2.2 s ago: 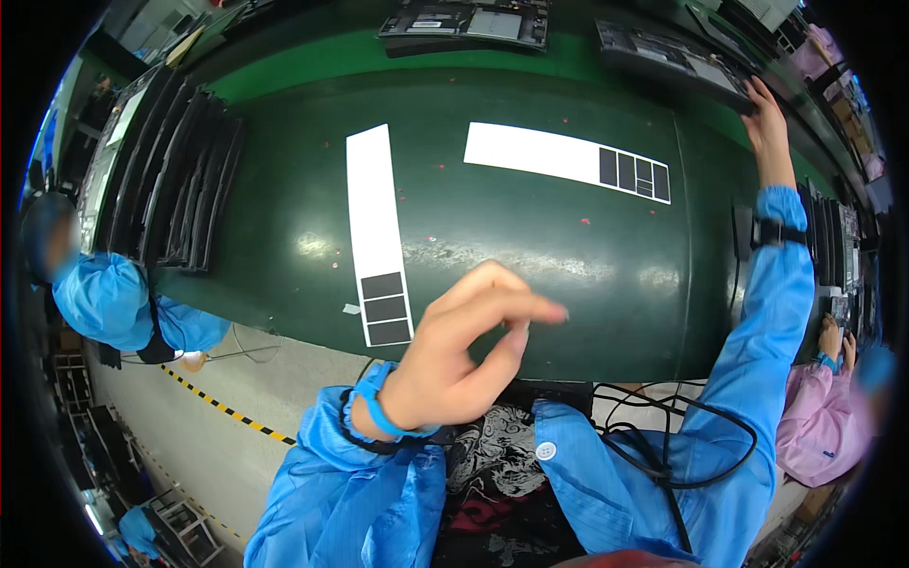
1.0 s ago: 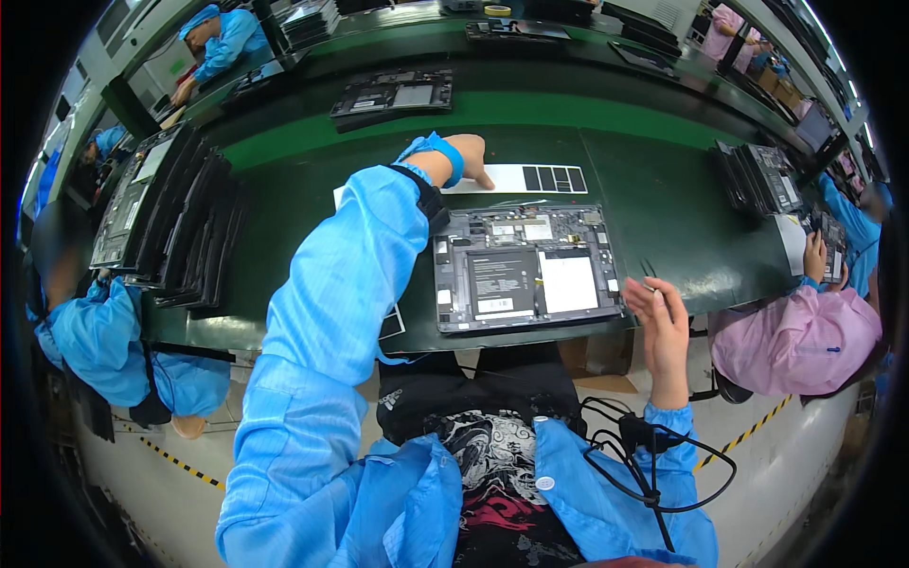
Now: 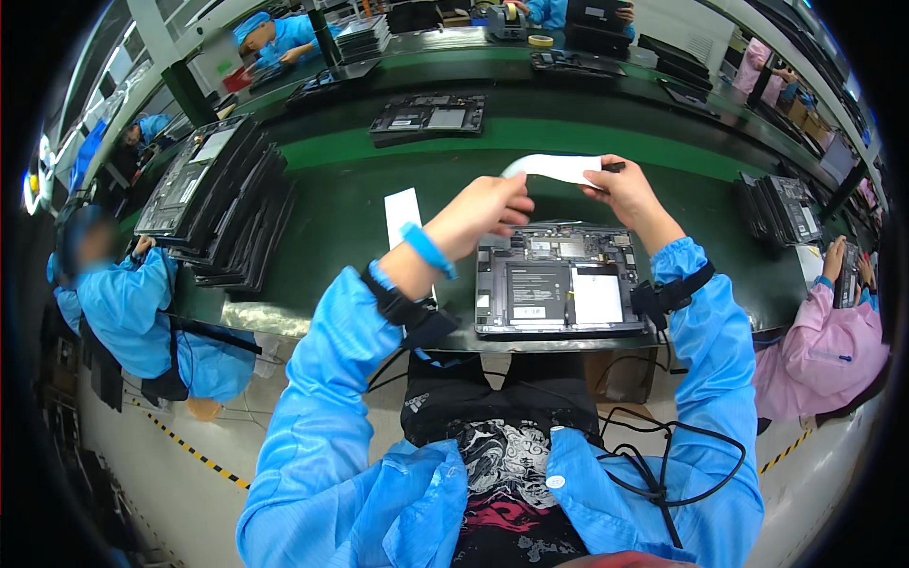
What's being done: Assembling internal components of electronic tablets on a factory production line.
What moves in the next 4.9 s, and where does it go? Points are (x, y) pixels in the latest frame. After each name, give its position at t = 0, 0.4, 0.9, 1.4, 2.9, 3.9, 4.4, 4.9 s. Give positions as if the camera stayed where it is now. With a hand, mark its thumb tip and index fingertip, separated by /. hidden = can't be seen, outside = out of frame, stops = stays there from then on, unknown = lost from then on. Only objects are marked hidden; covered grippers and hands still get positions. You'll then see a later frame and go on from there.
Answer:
white backing strip with black stickers: (554, 168) (534, 208) stops
black tweezers: (612, 168) (581, 172) (543, 179) (547, 187) (575, 164) (612, 224) stops
small black sticker: (526, 209) (509, 213) (506, 209) (506, 209) (537, 169) hidden hidden hidden
left hand: (518, 175)/(522, 189) (487, 237)/(487, 218) (517, 233)/(504, 211) (522, 236)/(509, 215) (518, 225)/(510, 214) (561, 235)/(547, 244) (560, 234)/(540, 244) (561, 235)/(537, 242)
right hand: (586, 168)/(589, 160) (596, 188)/(605, 183) (530, 169)/(531, 185) (535, 184)/(535, 190) (559, 161)/(556, 163) (600, 219)/(595, 222) (596, 223)/(592, 223) unknown

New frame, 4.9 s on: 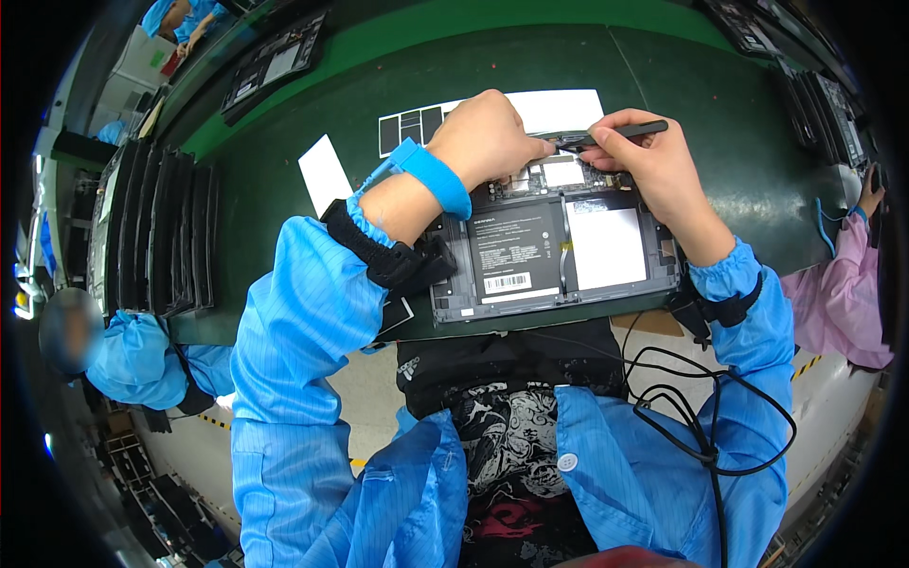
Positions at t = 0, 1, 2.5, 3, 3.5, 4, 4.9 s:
black tweezers: (626, 131) (636, 132) (625, 129) (635, 117) stops
small black sticker: hidden hidden (550, 146) (558, 126) (564, 119) stops
left hand: (547, 147)/(513, 162) (534, 136)/(512, 142) (541, 136)/(510, 148) (539, 132)/(512, 144) (547, 130)/(508, 136) (550, 137)/(508, 140) (393, 281)/(383, 262)

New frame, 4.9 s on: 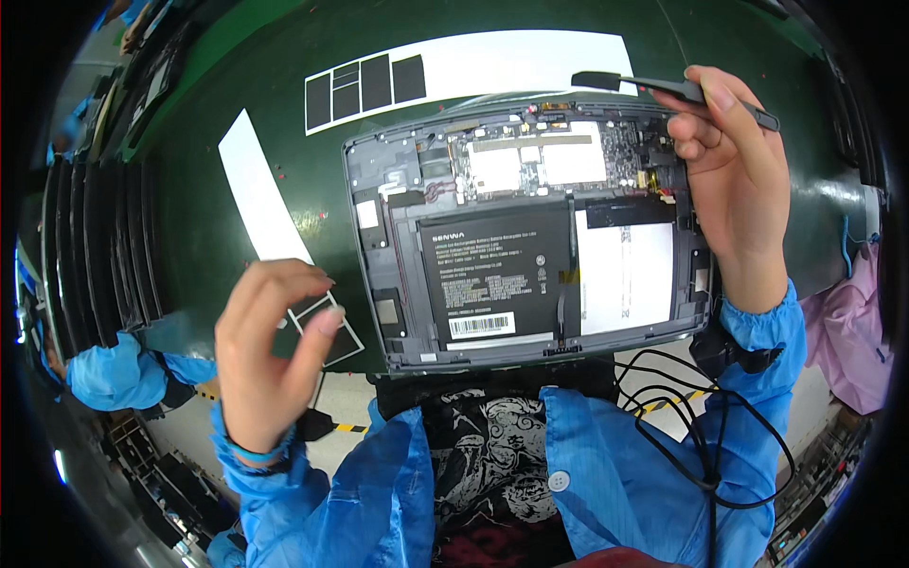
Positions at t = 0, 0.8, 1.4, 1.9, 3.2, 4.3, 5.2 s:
open tablet chassis with battery: (537, 234) (534, 233) (531, 229) (546, 246) (716, 182) (744, 190) (744, 190)
open tablet chassis with battery: outside outside outside outside outside outside (433, 303)
black tweezers: (699, 95) (701, 112) (710, 103) (767, 207) (791, 233) (719, 273) (767, 262)
small black sticker: (596, 81) (612, 109) (606, 95) (700, 153) hidden hidden hidden
left hand: (333, 314)/(318, 290) (372, 330)/(364, 289) (376, 320)/(365, 284) (394, 364)/(371, 284) (607, 212)/(594, 149) outside (309, 341)/(296, 289)
right hand: (726, 91)/(688, 69) (732, 99)/(696, 82) (725, 91)/(692, 75) (780, 208)/(766, 182) (798, 227)/(789, 205) (704, 253)/(718, 239) (759, 243)/(756, 220)

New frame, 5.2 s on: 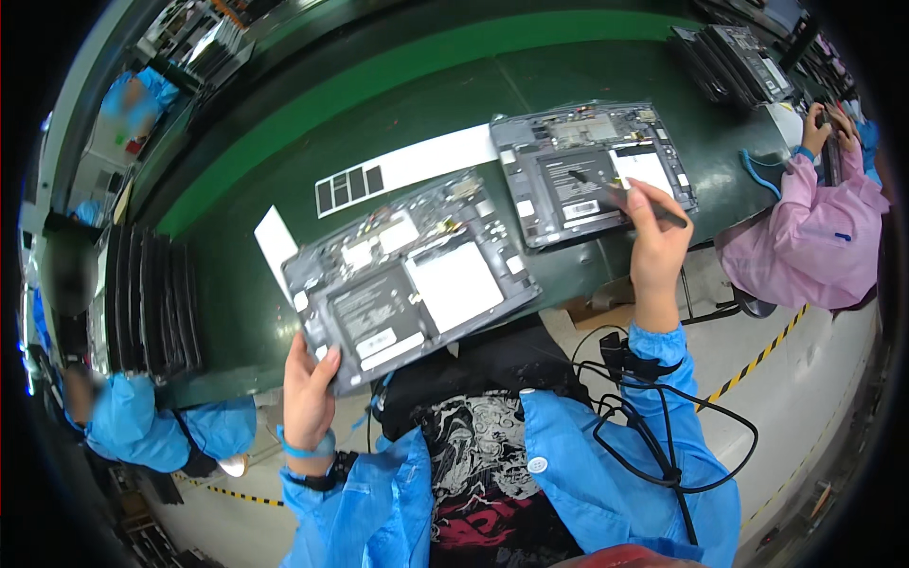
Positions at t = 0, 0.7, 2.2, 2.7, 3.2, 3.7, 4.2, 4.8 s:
black tweezers: (650, 204) (485, 162) (476, 177) (477, 177) (468, 184) (493, 159) (369, 248) (322, 276)
left hand: (333, 342)/(321, 316) (297, 301)/(291, 272) (413, 208)/(399, 220) (416, 209)/(399, 221) (414, 213)/(388, 231) (417, 199)/(397, 218) (328, 336)/(299, 313) (327, 325)/(304, 307)
right hand: (635, 193)/(629, 182) (463, 161)/(460, 163) (450, 182)/(452, 181) (448, 184)/(451, 182) (444, 191)/(445, 194) (466, 152)/(463, 156) (343, 264)/(345, 255) (311, 281)/(321, 272)

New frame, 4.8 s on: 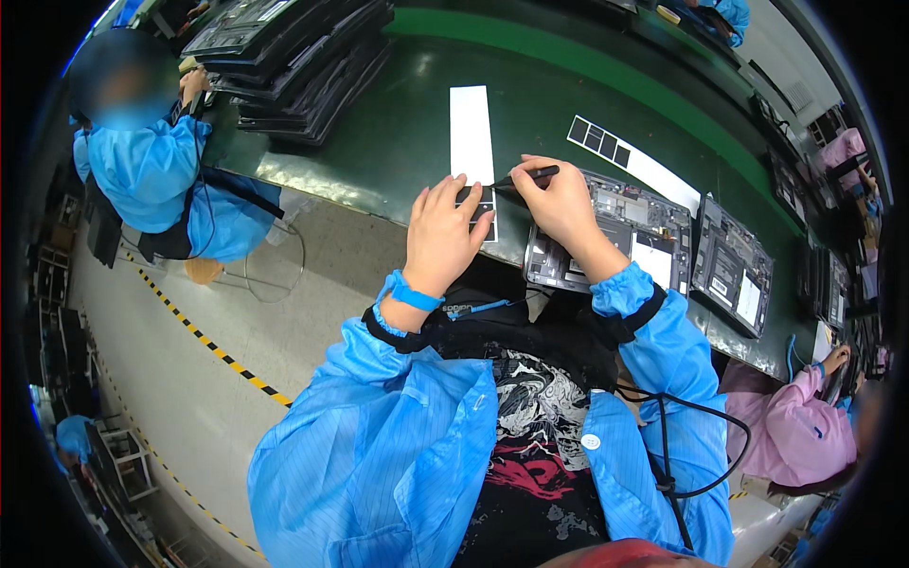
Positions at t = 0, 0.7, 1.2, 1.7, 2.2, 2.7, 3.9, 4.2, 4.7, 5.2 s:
black tweezers: (523, 177) (525, 178) (525, 178) (664, 194) (641, 203) (639, 200) (641, 200) (638, 200) (586, 187) (521, 174)
small black sticker: hidden (484, 193) (475, 194) (611, 190) (589, 202) (590, 198) (590, 193) hidden hidden hidden
left hand: (486, 215)/(478, 185) (486, 214)/(477, 186) (484, 213)/(476, 183) (509, 195)/(510, 169) (557, 272)/(580, 243) (589, 277)/(604, 230) (593, 277)/(605, 223) (596, 275)/(602, 217) (485, 210)/(475, 180) (490, 214)/(474, 182)
right hand: (516, 173)/(519, 173) (518, 176)/(517, 176) (515, 176)/(509, 168) (654, 186)/(641, 183) (635, 193)/(623, 191) (633, 191)/(622, 189) (631, 191)/(622, 189) (628, 192)/(618, 186) (573, 177)/(568, 178) (507, 170)/(510, 175)

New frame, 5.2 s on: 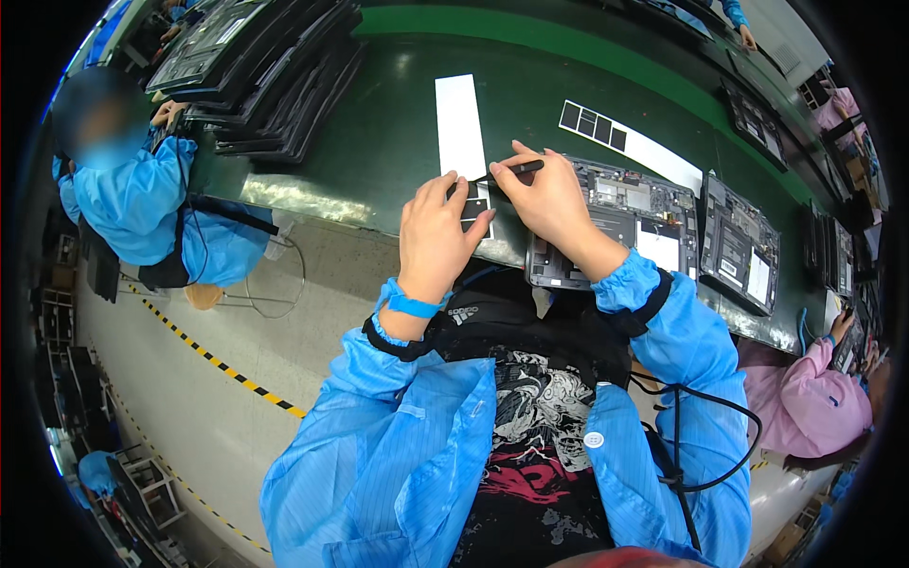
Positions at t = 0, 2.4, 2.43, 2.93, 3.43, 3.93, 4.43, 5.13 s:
open tablet chassis with battery: (614, 227) (614, 227) (614, 227) (614, 227) (614, 227) (614, 227) (614, 227) (620, 148)
black tweezers: (511, 170) (669, 206) (668, 206) (666, 206) (670, 201) (671, 199) (675, 200) hidden
small black sticker: (473, 189) (618, 199) (617, 200) (616, 198) hidden hidden hidden hidden
left hand: (484, 215)/(463, 184) (635, 266)/(639, 239) (635, 267)/(639, 240) (635, 273)/(638, 247) (632, 273)/(643, 224) (626, 253)/(634, 200) (596, 229)/(610, 170) (489, 86)/(503, 86)
right hand: (496, 168)/(500, 172) (663, 196)/(652, 193) (662, 198)/(650, 195) (660, 197)/(650, 195) (662, 194)/(650, 189) (669, 190)/(652, 184) (675, 186)/(655, 181) (712, 252)/(705, 215)

